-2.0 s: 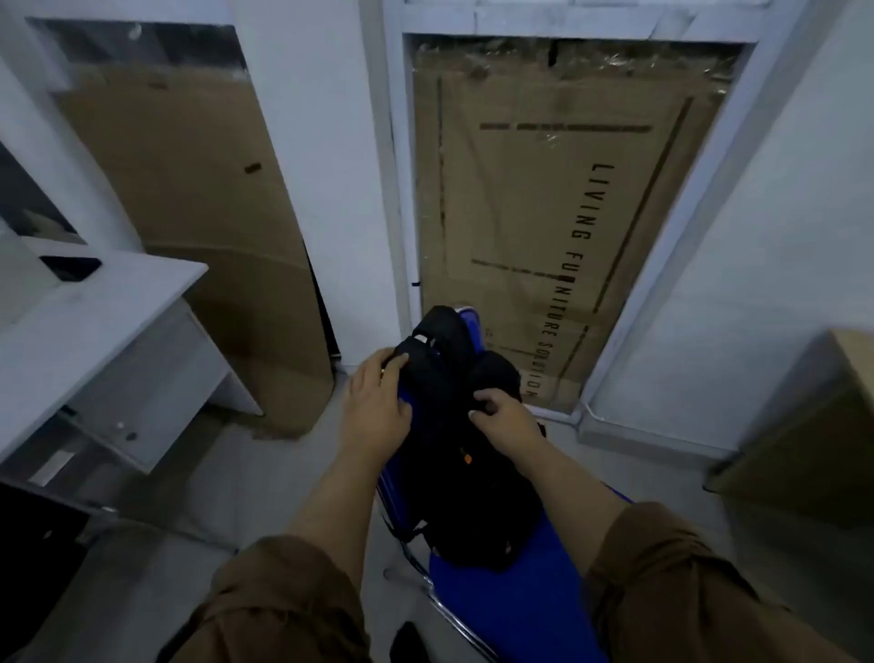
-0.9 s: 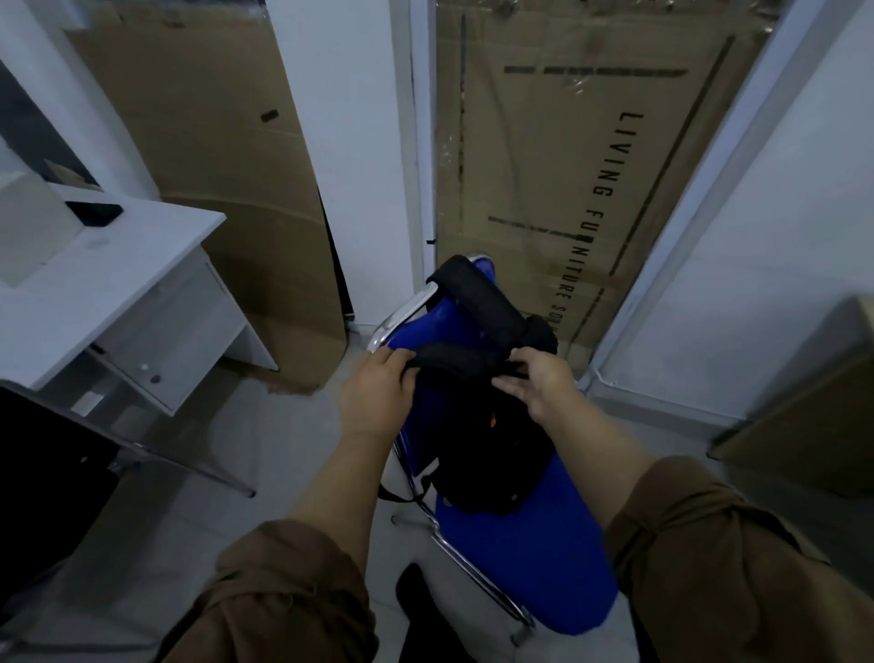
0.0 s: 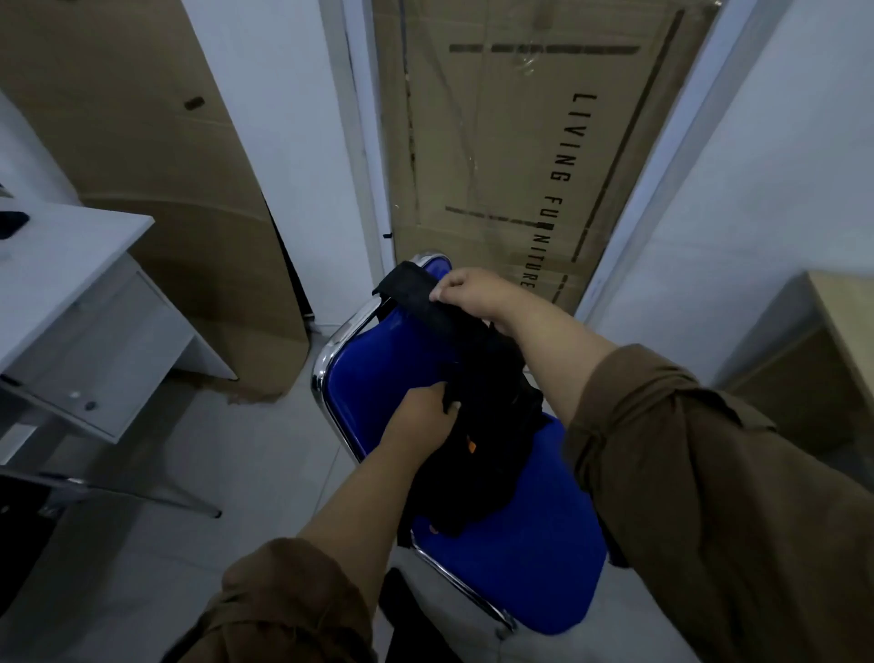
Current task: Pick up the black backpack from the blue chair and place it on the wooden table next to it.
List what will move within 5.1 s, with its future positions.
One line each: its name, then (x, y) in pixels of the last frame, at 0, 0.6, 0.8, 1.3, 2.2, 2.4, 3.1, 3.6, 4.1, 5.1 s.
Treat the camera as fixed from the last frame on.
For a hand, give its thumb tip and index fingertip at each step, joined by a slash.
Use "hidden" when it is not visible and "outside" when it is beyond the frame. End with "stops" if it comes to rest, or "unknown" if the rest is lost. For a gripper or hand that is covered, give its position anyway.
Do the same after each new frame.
black backpack: (478, 432) (483, 434) (494, 430) (574, 444) outside outside hidden hidden outside outside
left hand: (457, 398)/(450, 400) (473, 388)/(470, 389) (489, 366)/(485, 379) (631, 337)/(632, 325) outside outside unknown
right hand: (431, 298)/(429, 301) (488, 317)/(475, 313) (516, 319)/(507, 323) (666, 411)/(684, 358) unknown

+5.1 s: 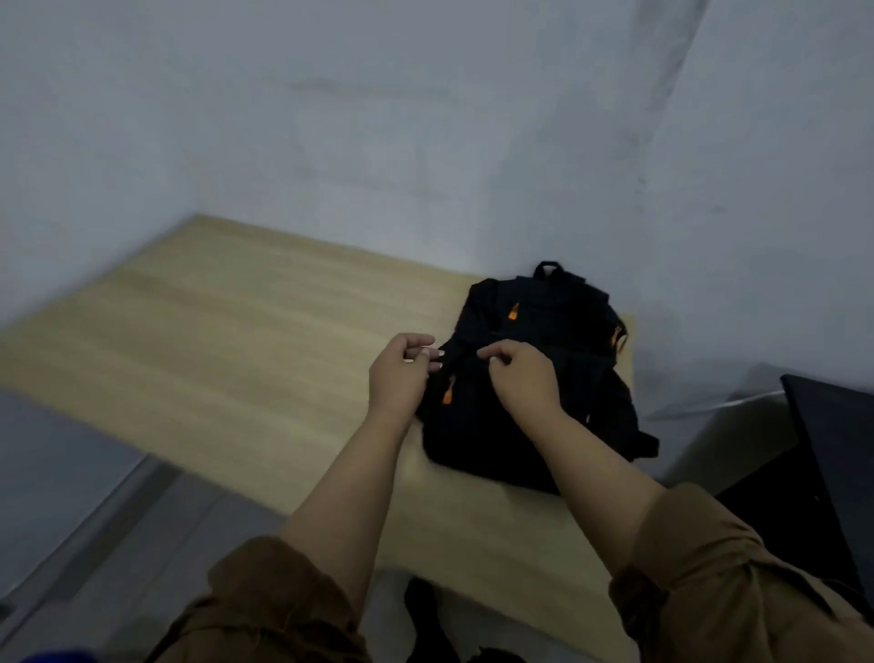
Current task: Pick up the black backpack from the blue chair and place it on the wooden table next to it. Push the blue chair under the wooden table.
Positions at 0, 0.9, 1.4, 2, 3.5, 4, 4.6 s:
blue chair with chrome frame: (61, 656) (61, 656) (61, 656) outside (166, 611) (190, 570) (229, 501)
right hand: (497, 357)/(474, 354) outside unknown

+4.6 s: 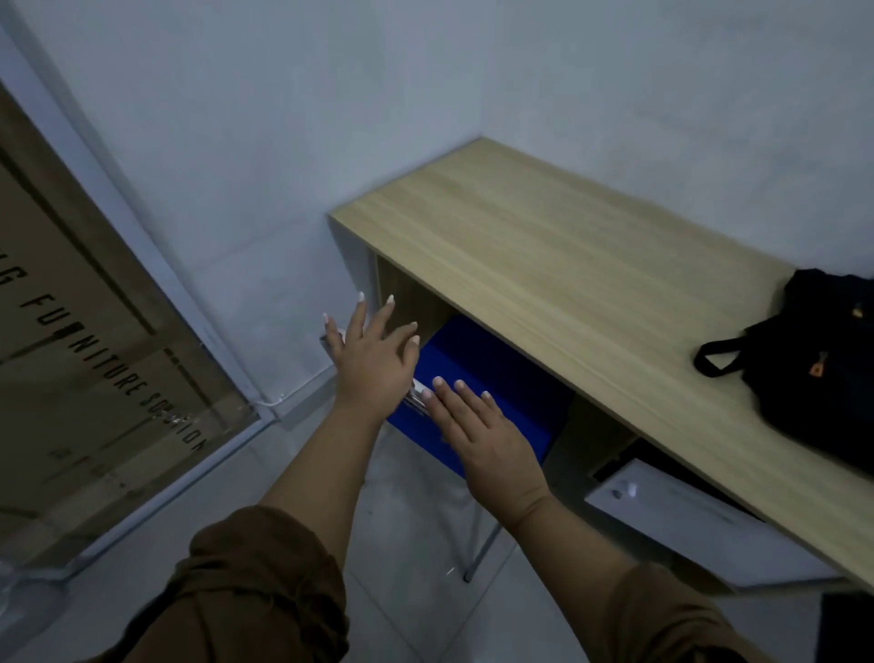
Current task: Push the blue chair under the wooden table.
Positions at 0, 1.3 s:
blue chair with chrome frame: (451, 396) (475, 380)
left hand: (410, 335)/(412, 328) (471, 262)/(473, 274)
right hand: (467, 459)/(432, 393) (494, 327)/(513, 317)

